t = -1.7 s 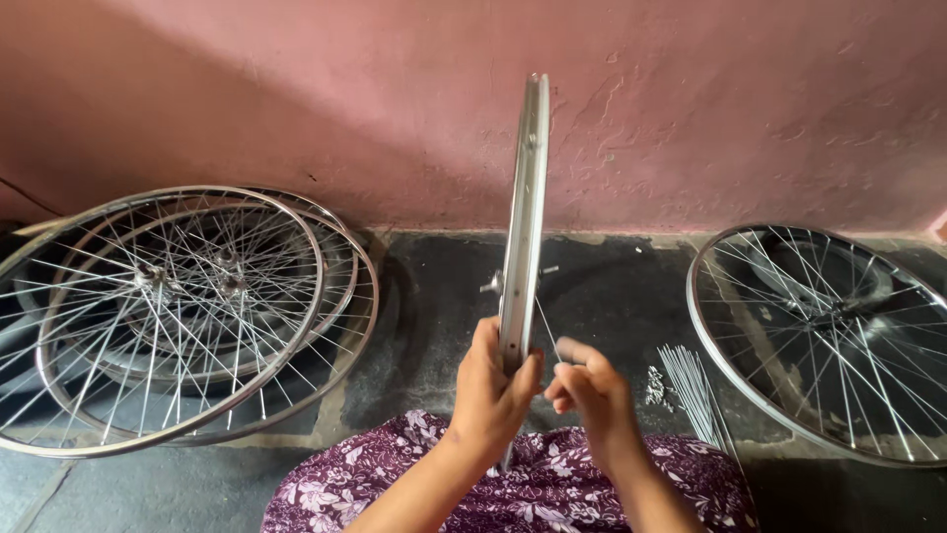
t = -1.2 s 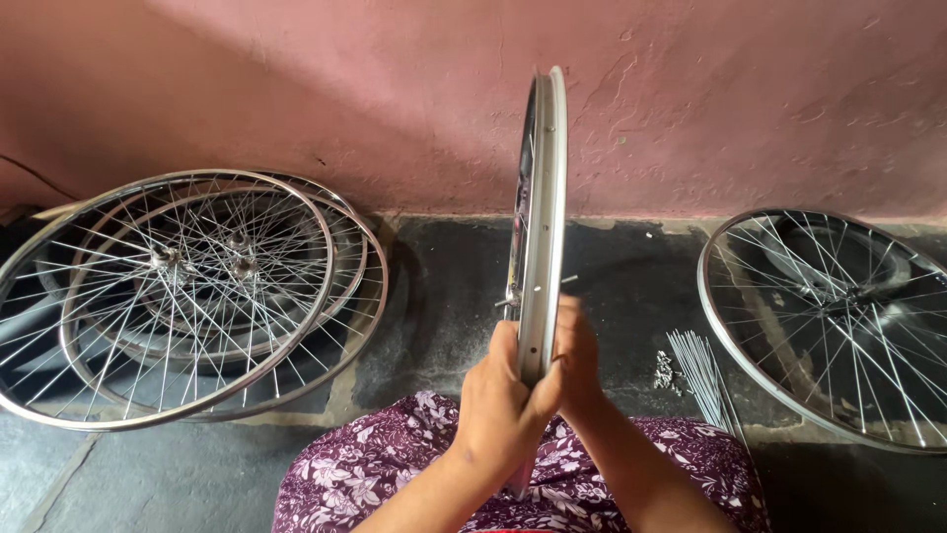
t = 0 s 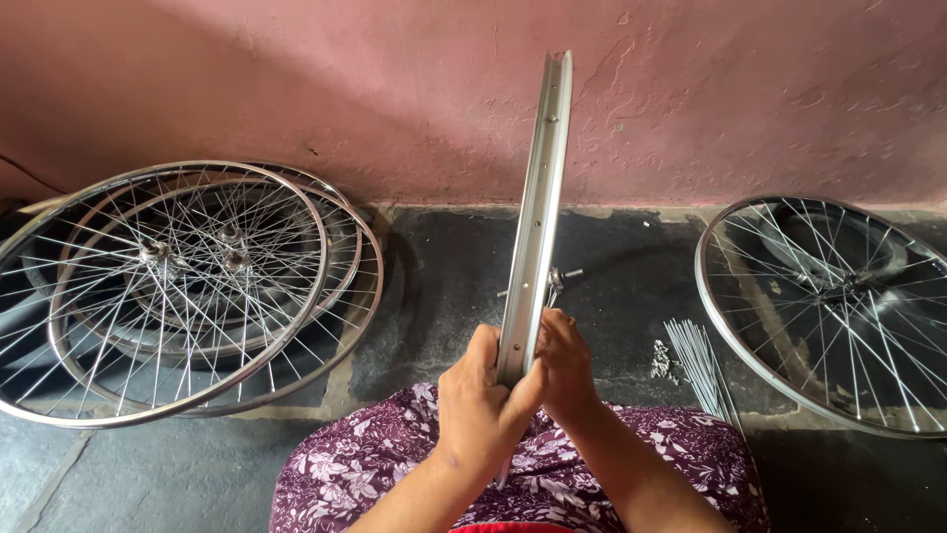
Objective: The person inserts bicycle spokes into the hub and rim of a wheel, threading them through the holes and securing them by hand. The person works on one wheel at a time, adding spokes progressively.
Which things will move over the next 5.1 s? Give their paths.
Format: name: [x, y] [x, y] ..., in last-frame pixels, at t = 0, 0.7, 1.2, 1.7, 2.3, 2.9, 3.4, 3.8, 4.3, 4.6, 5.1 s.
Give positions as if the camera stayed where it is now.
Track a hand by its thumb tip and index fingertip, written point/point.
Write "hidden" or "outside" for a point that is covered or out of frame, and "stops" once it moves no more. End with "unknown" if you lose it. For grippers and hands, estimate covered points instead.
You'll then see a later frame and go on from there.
partly laced silver bicycle wheel: [533, 264] [527, 277] [512, 289] [497, 291] [526, 269] [537, 267] stops
thin steel spoke: [550, 301] [543, 314] [535, 350] [524, 353] hidden hidden hidden hidden hidden hidden hidden
small silver spoke nipple: hidden hidden hidden hidden [625, 345] [567, 342] hidden hidden hidden hidden [549, 358]
left hand: [540, 361]/[511, 353] [532, 415]/[533, 365] [509, 424]/[511, 380] [502, 448]/[502, 398] [555, 394]/[543, 364] [586, 368]/[566, 338] [594, 355]/[566, 335] [591, 354]/[570, 326] [588, 357]/[570, 326] [590, 362]/[570, 325] [585, 356]/[570, 334]
right hand: [519, 345]/[521, 329] [523, 354]/[541, 340] [663, 401]/[660, 390] [659, 402]/[662, 398] [621, 342]/[620, 340] [574, 351]/[572, 334] [564, 351]/[563, 336] [563, 352]/[559, 336] [565, 357]/[555, 343] [550, 357]/[554, 335] [557, 356]/[564, 342]

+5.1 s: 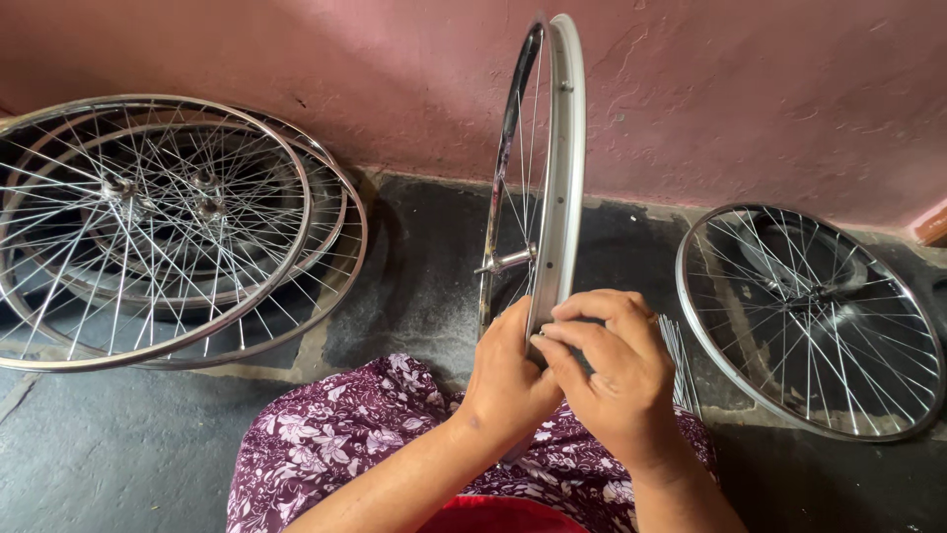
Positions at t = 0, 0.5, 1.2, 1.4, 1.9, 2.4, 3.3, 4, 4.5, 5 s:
partly laced silver bicycle wheel: [528, 246] [525, 244] [526, 246] [526, 246] [522, 249] [480, 226] [470, 257] [433, 249] [437, 250] [526, 262]
left hand: [569, 341]/[555, 317] [559, 348]/[552, 319] [556, 348]/[554, 318] [557, 344]/[552, 320] [547, 355]/[545, 329] [422, 260]/[442, 195] [453, 289]/[452, 244] [462, 261]/[457, 260] [446, 268]/[438, 269] [474, 271]/[469, 271]
right hand: [544, 338]/[554, 324] [539, 351]/[547, 327] [540, 347]/[545, 329] [539, 345]/[546, 339] [532, 358]/[552, 329] [593, 336]/[599, 323] [425, 352]/[416, 285] [382, 418]/[376, 394] [424, 424]/[425, 417] [558, 335]/[507, 340]

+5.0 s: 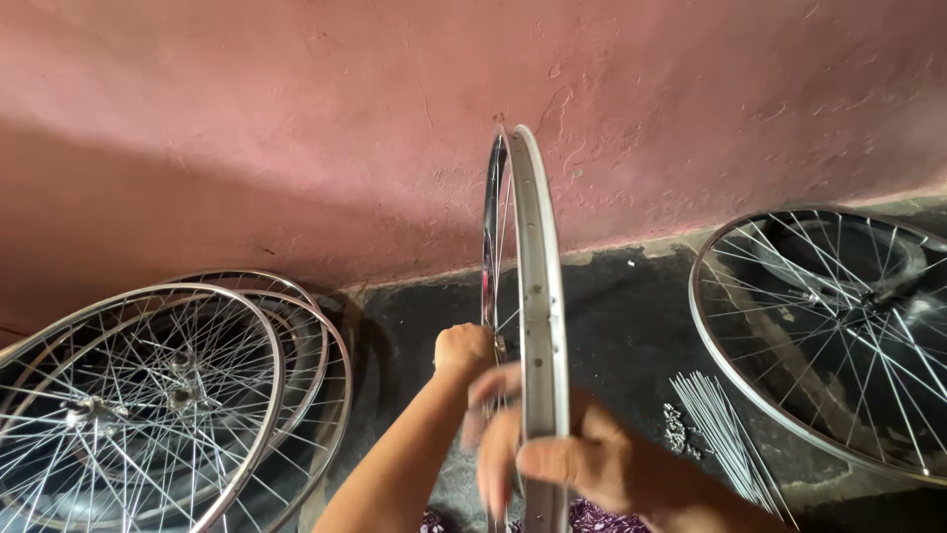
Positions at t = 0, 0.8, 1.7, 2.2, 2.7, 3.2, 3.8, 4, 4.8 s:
partly laced silver bicycle wheel: [521, 341] [416, 326] [454, 352] [451, 351] [424, 347] [436, 348] [423, 346] [406, 344] [420, 352]
bunch of steel spokes: [725, 440] [725, 440] [725, 440] [725, 440] [725, 440] [725, 440] [745, 451] [750, 450] [729, 455]
left hand: [484, 350]/[480, 351] [435, 332]/[426, 331] [472, 369]/[464, 372] [465, 353]/[460, 367] [454, 360]/[451, 357] [458, 353]/[455, 353] [459, 368]/[458, 361] [448, 368]/[447, 363] [465, 364]/[464, 362]
right hand: [531, 460]/[492, 464] outside/[463, 525] outside/[332, 461] outside outside [593, 465]/[593, 447] [748, 486]/[769, 477] [765, 471]/[766, 469] [572, 419]/[579, 415]

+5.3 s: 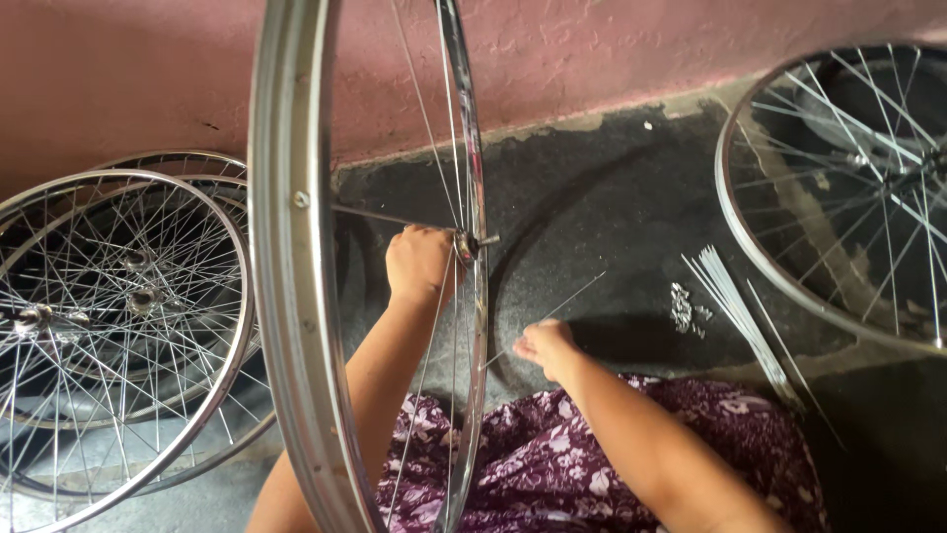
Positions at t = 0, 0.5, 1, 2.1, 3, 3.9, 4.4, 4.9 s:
partly laced silver bicycle wheel: [400, 249] [386, 268] [367, 287] [388, 284] [374, 273] stops
thin steel spoke: [547, 315] [541, 287] [541, 287] hidden [352, 327] [346, 318] [357, 304] [349, 304]
left hand: [453, 255]/[452, 251] [433, 280]/[434, 269] [437, 287]/[435, 276] [426, 346]/[427, 342] [184, 408]/[198, 385] [229, 357]/[247, 332] [226, 355]/[236, 324] [237, 335]/[246, 306]
right hand: [518, 324]/[518, 324] [477, 287]/[477, 244] [465, 286]/[454, 256] [476, 291]/[467, 266] [453, 282]/[445, 256] stops

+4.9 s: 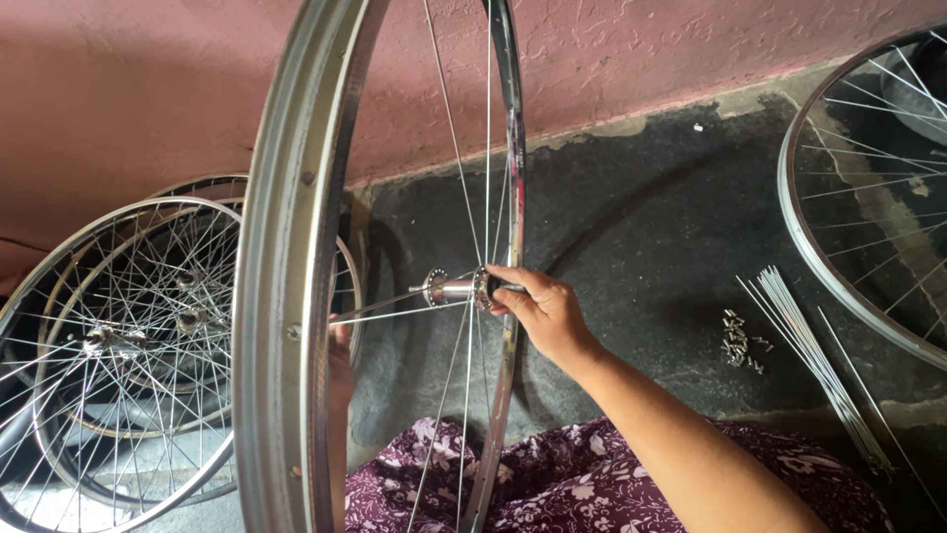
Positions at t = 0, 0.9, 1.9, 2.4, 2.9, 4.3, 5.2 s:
partly laced silver bicycle wheel: [414, 287] [416, 286] [425, 285] [412, 275] [433, 270] [419, 269] [453, 253]
thin steel spoke: [391, 314] [395, 315] [601, 317] [600, 339] [623, 295] [635, 335] [447, 266]
left hand: [292, 339]/[300, 312] [326, 318]/[326, 311] [452, 314]/[421, 268] [471, 292]/[478, 266] [483, 281]/[488, 262] [484, 285]/[489, 261] [493, 274]/[494, 263]
right hand: [498, 294]/[488, 267] [500, 295]/[490, 268] [498, 295]/[488, 267] [504, 308]/[516, 257] [569, 296]/[563, 293] [547, 308]/[543, 302] [457, 271]/[470, 264]

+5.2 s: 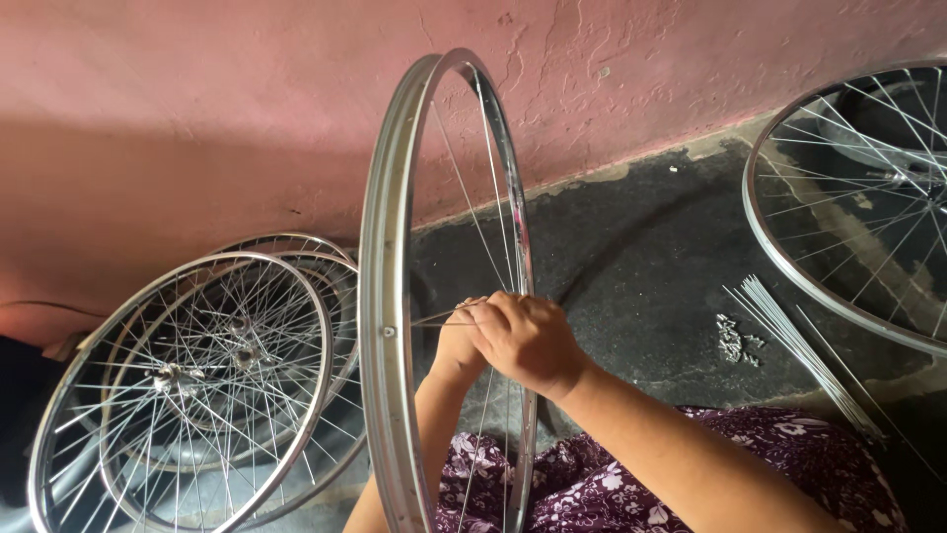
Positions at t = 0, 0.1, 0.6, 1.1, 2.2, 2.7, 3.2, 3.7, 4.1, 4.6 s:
partly laced silver bicycle wheel: [462, 303] [457, 302] [463, 299] [505, 292] [459, 283] [437, 293] [421, 305] [419, 307] [419, 306] [454, 284]
thin steel spoke: [459, 311] [442, 306] [451, 244] hidden [451, 322] [427, 354] hidden hidden hidden hidden
left hand: [500, 322]/[500, 312] [496, 319]/[497, 309] [482, 300]/[483, 297] [520, 191]/[444, 106] [407, 393]/[425, 374] [378, 447]/[386, 434] [345, 519]/[328, 501] [350, 516]/[331, 503] [350, 514]/[328, 506] [434, 392]/[436, 383]
right hand: [470, 315]/[480, 309] [468, 311]/[492, 298] [469, 274]/[457, 270] [500, 247]/[490, 237] [470, 325]/[463, 308] [738, 321]/[746, 313] [744, 333]/[749, 332] [727, 344]/[743, 338] [727, 341]/[737, 331] [627, 358]/[621, 355]

